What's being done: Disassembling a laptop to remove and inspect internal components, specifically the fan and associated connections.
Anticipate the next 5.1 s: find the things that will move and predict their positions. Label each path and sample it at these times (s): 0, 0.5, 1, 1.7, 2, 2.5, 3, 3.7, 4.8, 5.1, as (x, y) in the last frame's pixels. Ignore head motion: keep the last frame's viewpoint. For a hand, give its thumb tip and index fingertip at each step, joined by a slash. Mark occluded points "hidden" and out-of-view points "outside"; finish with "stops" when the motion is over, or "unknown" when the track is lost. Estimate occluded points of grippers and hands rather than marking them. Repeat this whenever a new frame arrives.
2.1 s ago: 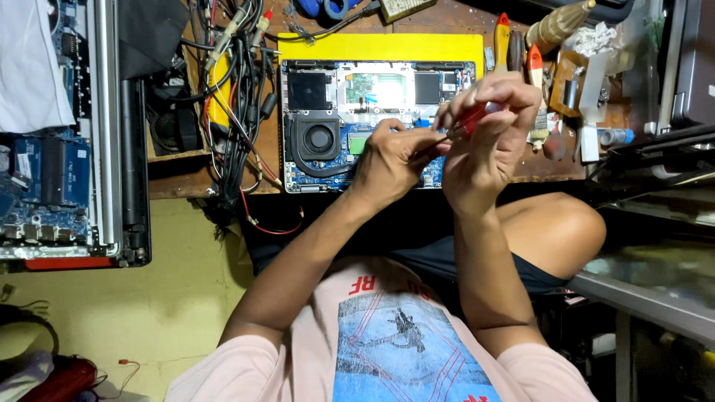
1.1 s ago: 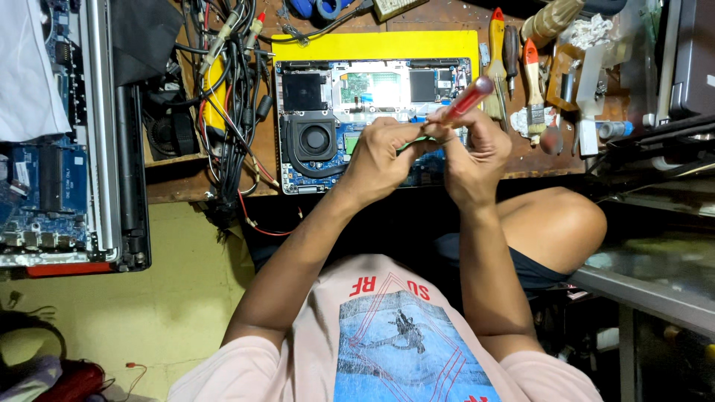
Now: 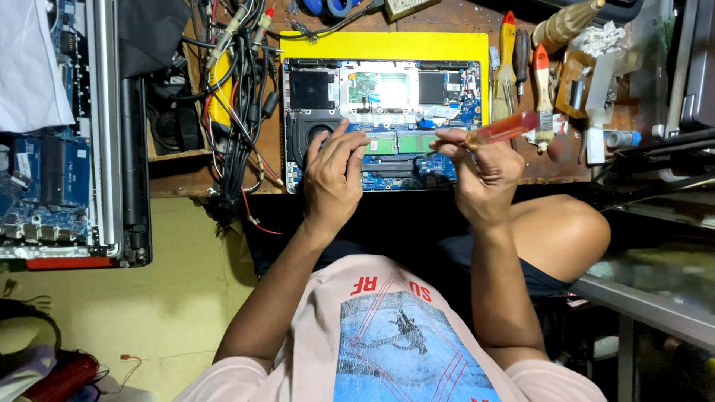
red-handled screwdriver: (480, 136) (471, 134) (442, 128) (432, 131) (416, 126) (394, 149) (407, 130) (406, 131) (398, 131) (398, 127)
left hand: (364, 149)/(369, 142) (363, 151)/(369, 145) (361, 162)/(369, 157) (364, 165)/(370, 159) (392, 161)/(385, 132) (395, 148)/(402, 153) (397, 151)/(402, 147) (395, 145)/(385, 153) (390, 146)/(383, 149) (391, 148)/(391, 149)
right hand: (440, 144)/(437, 137) (438, 140)/(426, 135) (412, 139)/(405, 140) (402, 140)/(395, 144) (390, 138)/(378, 134) (430, 133)/(408, 135) (427, 108)/(412, 105) (462, 91)/(391, 111) (382, 139)/(381, 136) (385, 142)/(375, 141)

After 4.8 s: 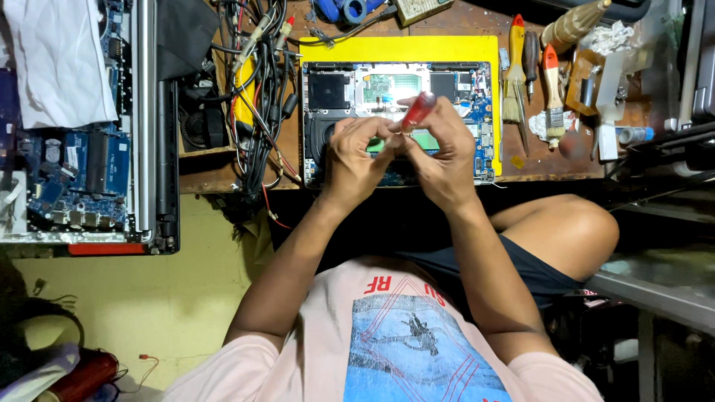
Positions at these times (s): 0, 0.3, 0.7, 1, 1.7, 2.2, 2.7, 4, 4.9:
red-handled screwdriver: (409, 123) (409, 119) (425, 108) (419, 126) (438, 133) (420, 140) (417, 152) (412, 144) (416, 149)
left hand: (401, 138)/(395, 141) (402, 140)/(402, 142) (375, 133)/(378, 128) (362, 135)/(370, 131) (370, 142)/(376, 139) (406, 164)/(407, 152) (397, 168)/(405, 162) (409, 159)/(396, 161) (300, 133)/(317, 121)
right hand: (394, 129)/(393, 126) (396, 132)/(387, 132) (399, 131)/(395, 113) (404, 133)/(390, 130) (415, 143)/(410, 145) (407, 153)/(406, 119) (426, 139)/(396, 153) (393, 150)/(397, 149) (391, 160)/(387, 160)

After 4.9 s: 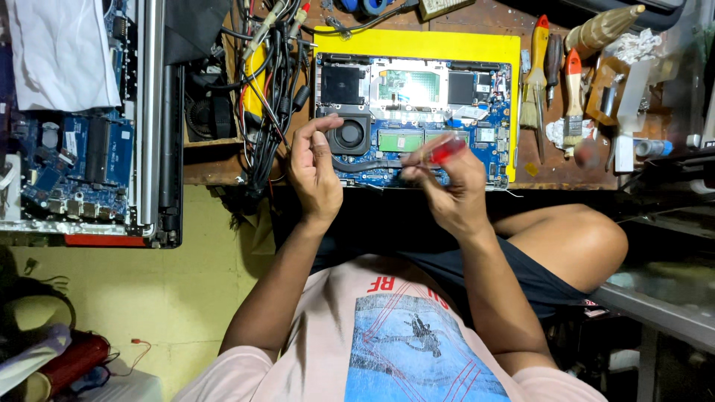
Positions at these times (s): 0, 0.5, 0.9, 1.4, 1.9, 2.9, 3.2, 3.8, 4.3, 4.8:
red-handled screwdriver: (436, 156) (443, 146) (443, 157) (440, 153) (643, 117) (520, 107) stops
black laptop fan and heatsink assembly: (352, 142) (352, 142) (352, 142) (352, 142) (352, 142) (352, 142) (357, 128) (353, 140) (347, 142) (341, 141)
left hand: (315, 132)/(332, 120) (314, 133)/(331, 123) (319, 132)/(334, 125) (331, 133)/(346, 127) (368, 153)/(373, 149) (379, 167)/(369, 163) (379, 169)/(367, 163) (368, 173)/(347, 151) (340, 163)/(337, 152) (339, 163)/(339, 153)
right hand: (408, 165)/(404, 165) (408, 160)/(405, 152) (415, 164)/(411, 166) (408, 167)/(409, 157) (583, 146)/(569, 112) (456, 175)/(457, 153) (426, 178)/(428, 153) (428, 170)/(431, 146) (424, 174)/(427, 152) (361, 165)/(360, 160)

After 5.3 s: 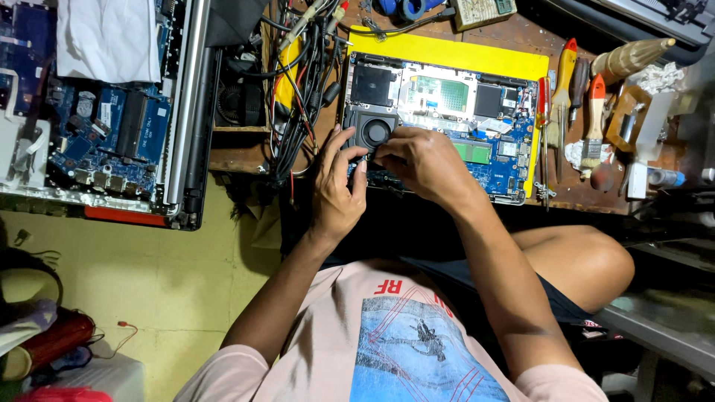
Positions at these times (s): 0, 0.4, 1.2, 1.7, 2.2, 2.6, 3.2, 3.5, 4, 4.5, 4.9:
black laptop fan and heatsink assembly: (375, 135) (374, 134) (373, 136) (375, 141) (375, 142) (379, 139) (398, 138) (418, 132) (445, 101) (485, 113) (562, 58)
left hand: (362, 161)/(366, 151) (362, 161)/(366, 151) (359, 161)/(365, 151) (360, 161)/(364, 153) (360, 163)/(363, 149) (362, 158)/(362, 135) (386, 153)/(383, 134) (376, 127)/(355, 109) (410, 119)/(402, 90) (440, 131)/(439, 104) (490, 125)/(475, 87)
right hand: (383, 160)/(378, 160) (382, 163)/(377, 160) (383, 167)/(378, 162) (384, 180)/(382, 173) (402, 175)/(401, 164) (404, 169)/(410, 161) (419, 161)/(419, 156) (452, 156)/(449, 151) (546, 154)/(561, 147) (513, 146)/(514, 143) (585, 88)/(574, 102)

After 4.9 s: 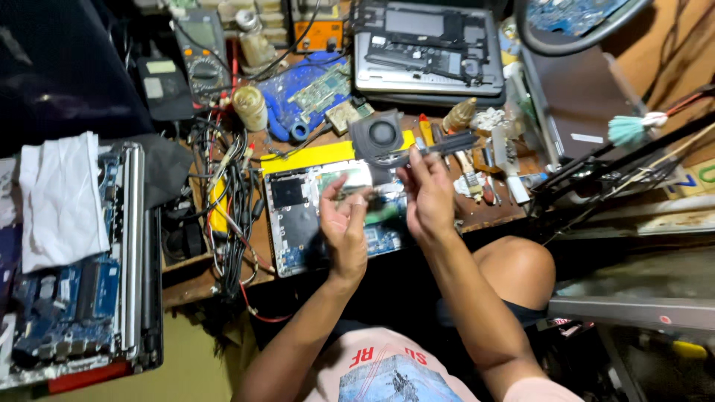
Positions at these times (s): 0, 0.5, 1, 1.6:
black laptop fan and heatsink assembly: (385, 142) (404, 41) (391, 50) hidden
left hand: (362, 196)/(343, 175) (424, 163)/(427, 149) (360, 197)/(370, 189) (271, 219)/(277, 210)
right hand: (417, 151)/(417, 161) (427, 54)/(427, 56) (428, 81)/(412, 93) (405, 192)/(397, 197)

